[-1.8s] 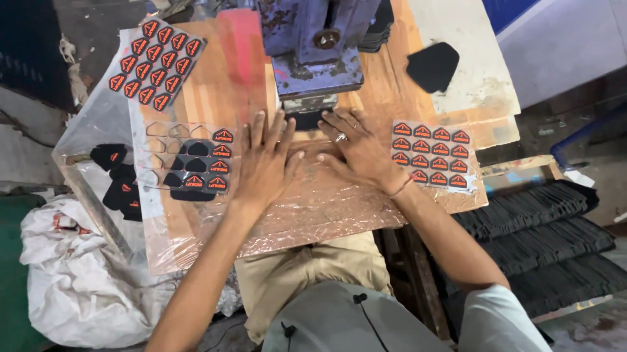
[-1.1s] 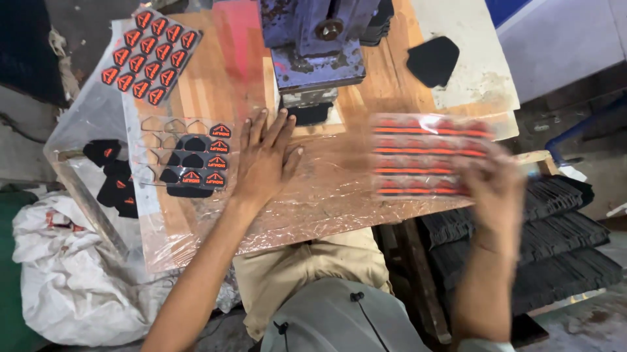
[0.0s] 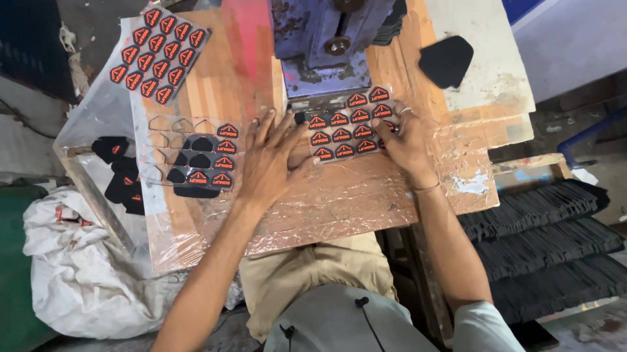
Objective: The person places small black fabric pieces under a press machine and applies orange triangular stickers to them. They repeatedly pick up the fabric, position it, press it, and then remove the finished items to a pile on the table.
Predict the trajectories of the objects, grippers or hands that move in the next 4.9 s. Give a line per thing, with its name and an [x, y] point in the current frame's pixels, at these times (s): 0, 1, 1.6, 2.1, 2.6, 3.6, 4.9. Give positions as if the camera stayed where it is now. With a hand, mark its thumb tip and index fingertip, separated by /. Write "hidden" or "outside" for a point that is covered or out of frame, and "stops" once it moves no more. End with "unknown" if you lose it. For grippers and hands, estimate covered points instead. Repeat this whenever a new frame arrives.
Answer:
nearly full sheet of orange stickers: [351, 127] [346, 131] [346, 131] [346, 131] [346, 131] [208, 194] [195, 190]
mostly used clear sticker sheet: [192, 154] [240, 211] [274, 191] [375, 175] [378, 169] [430, 174] [439, 206]
black fabric piece: [196, 167] [242, 219] [281, 189] [260, 194] [99, 199] hidden hidden
black fabric piece: [306, 115] [306, 115] [306, 115] [306, 115] [306, 115] [158, 158] [154, 157]
black fabric piece: [446, 62] [446, 62] [446, 62] [446, 62] [446, 62] [328, 171] [312, 120]
left hand: [316, 162]/[304, 123] [233, 219]/[211, 209] [272, 147]/[266, 168] [299, 216]/[299, 195] [223, 138]/[193, 103] [181, 174]/[128, 145] [309, 163]/[297, 126]
right hand: [374, 122]/[377, 105] [300, 233]/[296, 200] [309, 185]/[301, 177] [416, 182]/[411, 175] [413, 168]/[416, 155] [337, 233]/[345, 193] [473, 201]/[469, 193]

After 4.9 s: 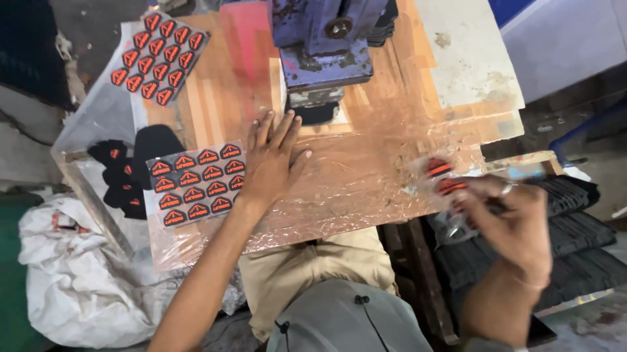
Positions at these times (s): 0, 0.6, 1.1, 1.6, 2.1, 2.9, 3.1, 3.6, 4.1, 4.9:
nearly full sheet of orange stickers: [198, 184] [198, 184] [198, 184] [198, 184] [200, 181] [303, 187] [306, 178] [381, 168] [387, 156] [408, 148]
mostly used clear sticker sheet: [436, 191] [295, 130] [292, 130] [291, 131] [282, 128] [282, 128] [282, 128] [282, 128] [282, 128] [239, 191]
black fabric piece: [157, 152] [157, 152] [157, 152] [157, 152] [159, 147] [261, 171] [263, 167] [228, 180] [116, 171] [116, 171]
black fabric piece: [315, 112] [315, 112] [315, 112] [315, 112] [315, 112] [315, 112] [315, 112] [315, 112] [315, 112] [231, 139]
left hand: [308, 154]/[296, 119] [299, 150]/[298, 117] [296, 147]/[298, 117] [296, 148]/[299, 118] [192, 153]/[150, 123] [271, 164]/[274, 150] [272, 156]/[269, 148] [232, 175]/[200, 147] [188, 135]/[162, 108] [237, 168]/[225, 133]
right hand: [468, 184]/[465, 178] [329, 127]/[331, 111] [327, 127]/[329, 114] [327, 128]/[328, 114] [357, 165]/[352, 152] [326, 178]/[332, 156] [318, 168]/[326, 138] [404, 169]/[411, 173] [416, 149]/[425, 135] [374, 7]/[383, 11]

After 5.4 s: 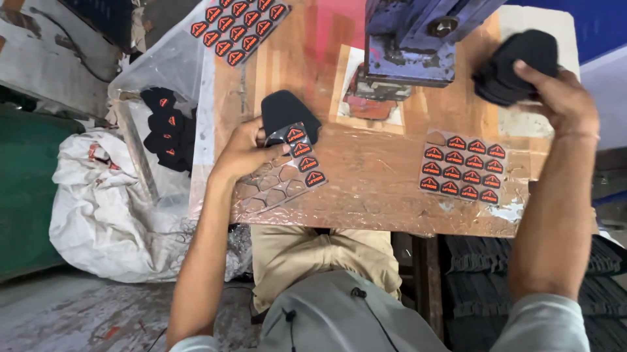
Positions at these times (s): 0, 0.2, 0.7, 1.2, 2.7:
nearly full sheet of orange stickers: [463, 168] [463, 168] [463, 168] [463, 168] [399, 136]
mostly used clear sticker sheet: [277, 171] [278, 171] [280, 171] [239, 158] [239, 158]
black fabric piece: [289, 117] [291, 119] [291, 118] [253, 111] [253, 111]
stack of black fabric pieces: [516, 67] [520, 77] [526, 77] stops
left hand: [287, 150]/[288, 124] [288, 149]/[289, 121] [287, 149]/[286, 121] [334, 127]/[329, 81] [356, 138]/[363, 105]
right hand: [518, 65]/[523, 67] [529, 84]/[564, 69] [542, 100]/[553, 93] [373, 160]/[385, 119] [429, 143]/[435, 126]

